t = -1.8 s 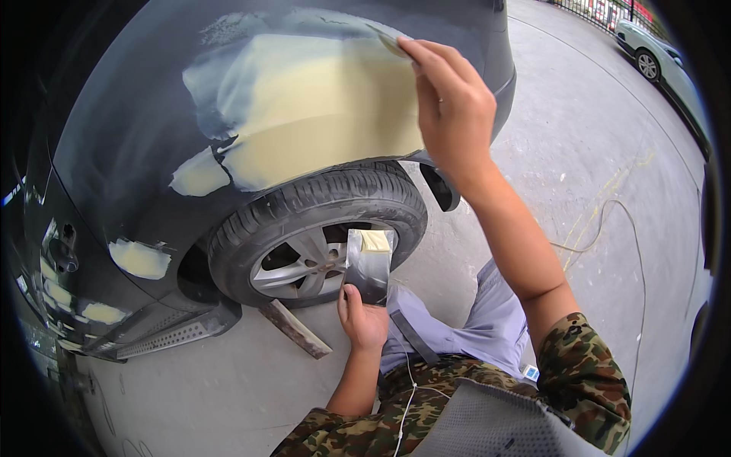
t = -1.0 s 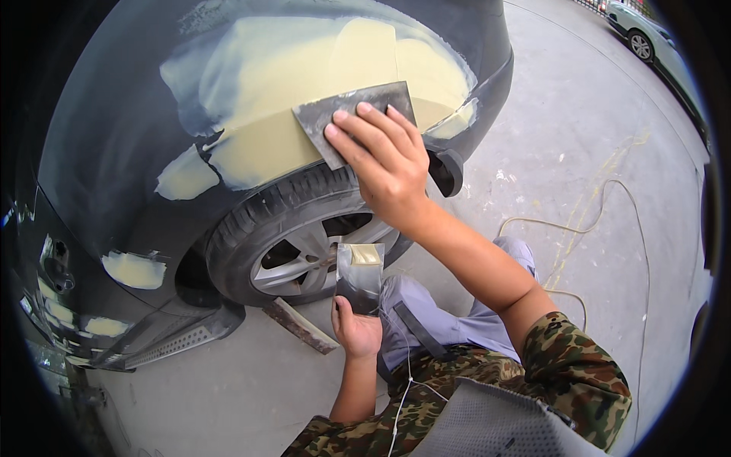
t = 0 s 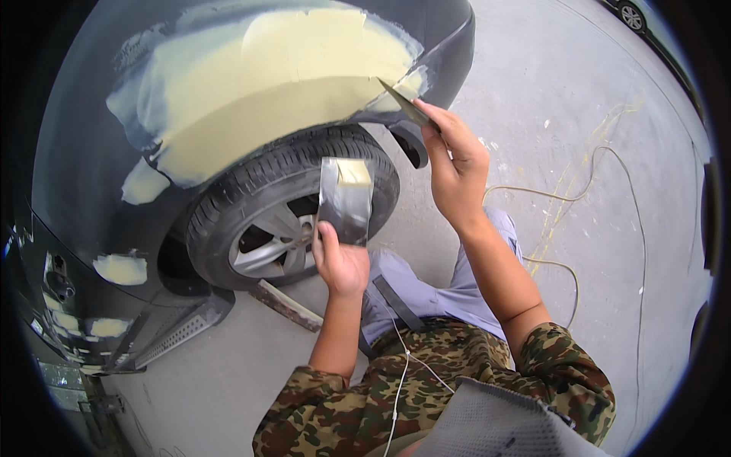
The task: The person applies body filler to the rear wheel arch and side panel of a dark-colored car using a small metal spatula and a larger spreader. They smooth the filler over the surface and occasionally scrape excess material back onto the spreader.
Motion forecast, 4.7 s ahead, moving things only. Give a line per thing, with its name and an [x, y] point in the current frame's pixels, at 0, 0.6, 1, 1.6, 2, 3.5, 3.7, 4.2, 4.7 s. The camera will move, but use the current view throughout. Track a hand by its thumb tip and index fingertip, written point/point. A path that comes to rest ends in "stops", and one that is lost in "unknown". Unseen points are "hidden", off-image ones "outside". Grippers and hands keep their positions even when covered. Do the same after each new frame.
wide dark metal filler spreader: [408, 105] [389, 133] [364, 69] [365, 60] [388, 59] [325, 141] [381, 118] [366, 179] [341, 190]
small metal spatula with filler: [345, 201] [322, 153] [325, 219] [330, 241] [330, 241] [322, 259] [324, 237] [341, 210] [331, 183]
left hand: [317, 223]/[333, 196] [298, 183]/[306, 146] [300, 242]/[312, 212] [306, 261]/[320, 236] [307, 259]/[318, 235] [295, 280]/[307, 251] [295, 260]/[310, 228] [302, 223]/[321, 195] [315, 211]/[321, 183]
right hand: [428, 131]/[417, 106] [413, 150]/[396, 126] [366, 95]/[348, 69] [371, 88]/[352, 62] [399, 93]/[389, 66] [335, 163]/[314, 147] [386, 138]/[380, 125] [388, 193]/[364, 177] [373, 205]/[345, 188]

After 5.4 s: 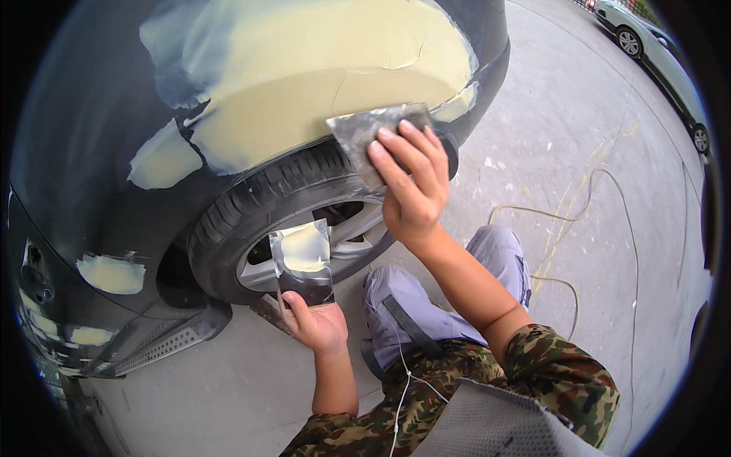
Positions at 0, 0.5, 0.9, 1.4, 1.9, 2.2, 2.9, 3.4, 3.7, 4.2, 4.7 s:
wide dark metal filler spreader: [380, 138] [382, 126] [371, 129] [385, 129] [393, 129] [441, 22] [406, 98] [351, 69] [371, 24] [331, 101] [453, 104]
small metal spatula with filler: [303, 262] [304, 262] [309, 263] [321, 259] [332, 255] [336, 254] [344, 253] [331, 263] [335, 263] [330, 268] [374, 226]
left hand: [279, 296]/[285, 262] [278, 290]/[288, 257] [283, 290]/[291, 257] [293, 284]/[304, 254] [303, 279]/[314, 249] [310, 279]/[317, 246] [314, 275]/[328, 246] [302, 290]/[310, 255] [306, 293]/[314, 255] [300, 300]/[308, 259] [331, 248]/[353, 210]
right hand: [389, 166]/[368, 144] [382, 150]/[362, 125] [376, 155]/[356, 137] [388, 157]/[373, 138] [401, 157]/[386, 135] [454, 54]/[445, 22] [417, 130]/[401, 102] [358, 103]/[327, 78] [393, 61]/[363, 23] [335, 139]/[306, 122] [473, 127]/[458, 97]

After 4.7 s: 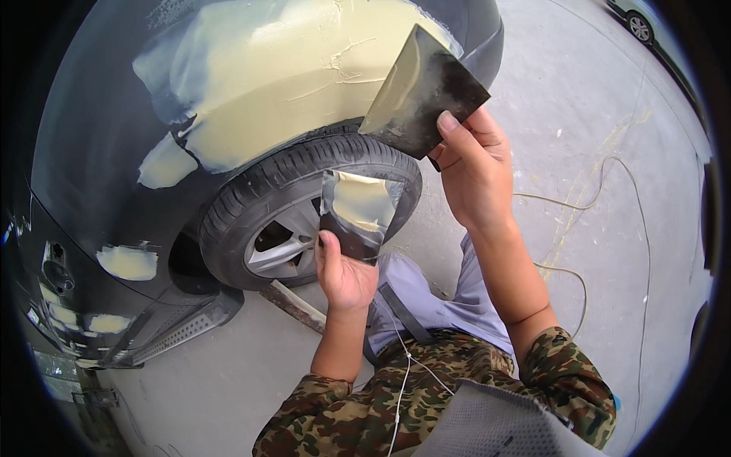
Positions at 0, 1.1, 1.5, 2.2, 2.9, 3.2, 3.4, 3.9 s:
wide dark metal filler spreader: [421, 96] [460, 139] [438, 159] [435, 120] [426, 112] [409, 95] [371, 109] [437, 111]
small metal spatula with filler: [358, 215] [414, 173] [422, 158] [304, 196] [309, 200] [311, 209] [306, 215] [310, 216]
left hand: [318, 235]/[338, 200] [389, 188]/[395, 163] [406, 183]/[399, 155] [273, 245]/[273, 198] [266, 241]/[284, 200] [267, 245]/[286, 205] [265, 256]/[279, 205] [267, 254]/[282, 210]
right hand: [442, 117]/[427, 89] [479, 168]/[471, 143] [460, 186]/[450, 162] [454, 112]/[441, 100] [442, 93]/[434, 89] [398, 72]/[404, 68] [368, 102]/[384, 84] [457, 103]/[451, 95]

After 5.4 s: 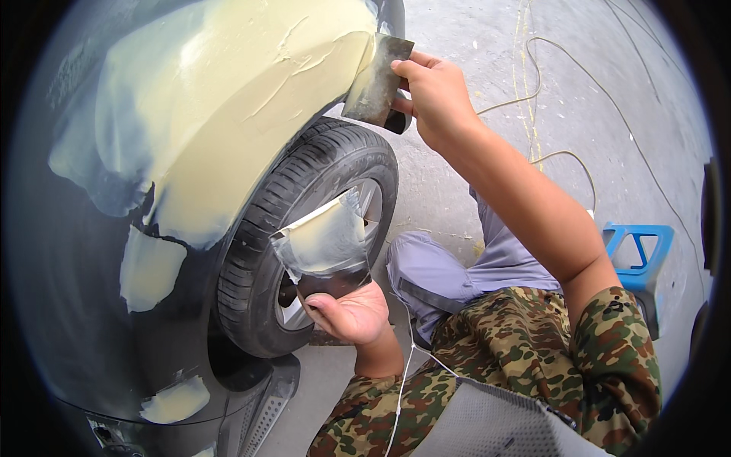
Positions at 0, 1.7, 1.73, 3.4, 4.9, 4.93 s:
wide dark metal filler spreader: [378, 80] [308, 110] [297, 121] [426, 131] [270, 137] [273, 146]
small metal spatula with filler: [324, 247] [317, 292] [315, 295] [397, 162] [352, 256] [352, 256]
left hand: [306, 312]/[292, 254] [303, 352]/[280, 295] [302, 357]/[278, 299] [398, 192]/[379, 171] [341, 280]/[342, 260] [342, 279]/[342, 259]
right hand: [391, 63]/[381, 58] [306, 144]/[300, 98] [300, 157]/[292, 112] [440, 133]/[422, 112] [274, 179]/[249, 174] [278, 187]/[254, 183]

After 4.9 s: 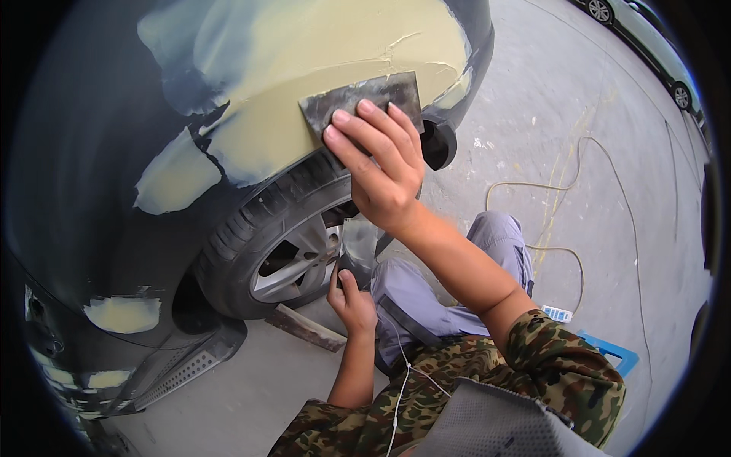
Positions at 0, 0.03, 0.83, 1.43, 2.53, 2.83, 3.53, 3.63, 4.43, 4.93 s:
wide dark metal filler spreader: [362, 109] [360, 117] [406, 116] [463, 132] [485, 159] [477, 172] [472, 37] [467, 35] [449, 79] [473, 31]
small metal spatula with filler: [358, 252] [358, 252] [356, 253] [380, 235] [447, 173] [431, 188] [418, 225] stops
left hand: [339, 270]/[345, 252] [340, 269]/[346, 252] [337, 269]/[347, 251] [353, 248]/[363, 220] [432, 194]/[425, 173] [430, 196]/[424, 180] [403, 236]/[400, 222] stops
right hand: [343, 147]/[327, 130] [343, 156]/[326, 140] [387, 160]/[376, 144] [466, 161]/[465, 134] [492, 175]/[490, 149] [489, 168]/[478, 149] [485, 64]/[481, 44] [474, 64]/[473, 43] [445, 101]/[444, 75] [482, 65]/[482, 39]

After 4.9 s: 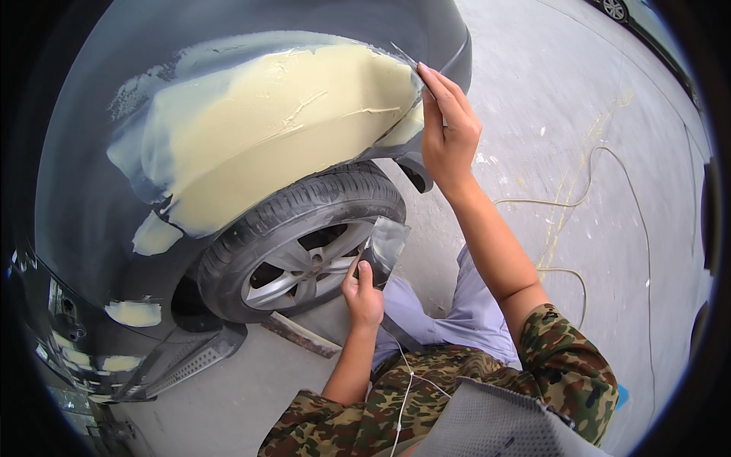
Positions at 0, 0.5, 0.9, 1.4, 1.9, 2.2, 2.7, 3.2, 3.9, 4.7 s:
wide dark metal filler spreader: [409, 62] [319, 64] [344, 42] [276, 77] [352, 69] [341, 74] [368, 56] [420, 128] [453, 198] [533, 199]
small metal spatula with filler: [383, 250] [380, 254] [387, 253] [388, 256] [383, 259] [384, 258] [385, 259] [376, 247] [388, 226] [469, 238]
left hand: [362, 260]/[369, 245] [360, 263]/[364, 248] [366, 264]/[369, 247] [365, 267]/[369, 252] [361, 268]/[367, 252] [361, 268]/[369, 252] [364, 268]/[371, 254] [345, 258]/[360, 236] [351, 236]/[366, 209] [448, 243]/[453, 236]
right hand: [425, 97]/[417, 70] [328, 96]/[302, 68] [359, 77]/[333, 50] [288, 116]/[250, 95] [359, 100]/[333, 72] [350, 105]/[324, 79] [385, 85]/[364, 58] [432, 155]/[426, 128] [463, 198]/[452, 184] [552, 211]/[547, 198]

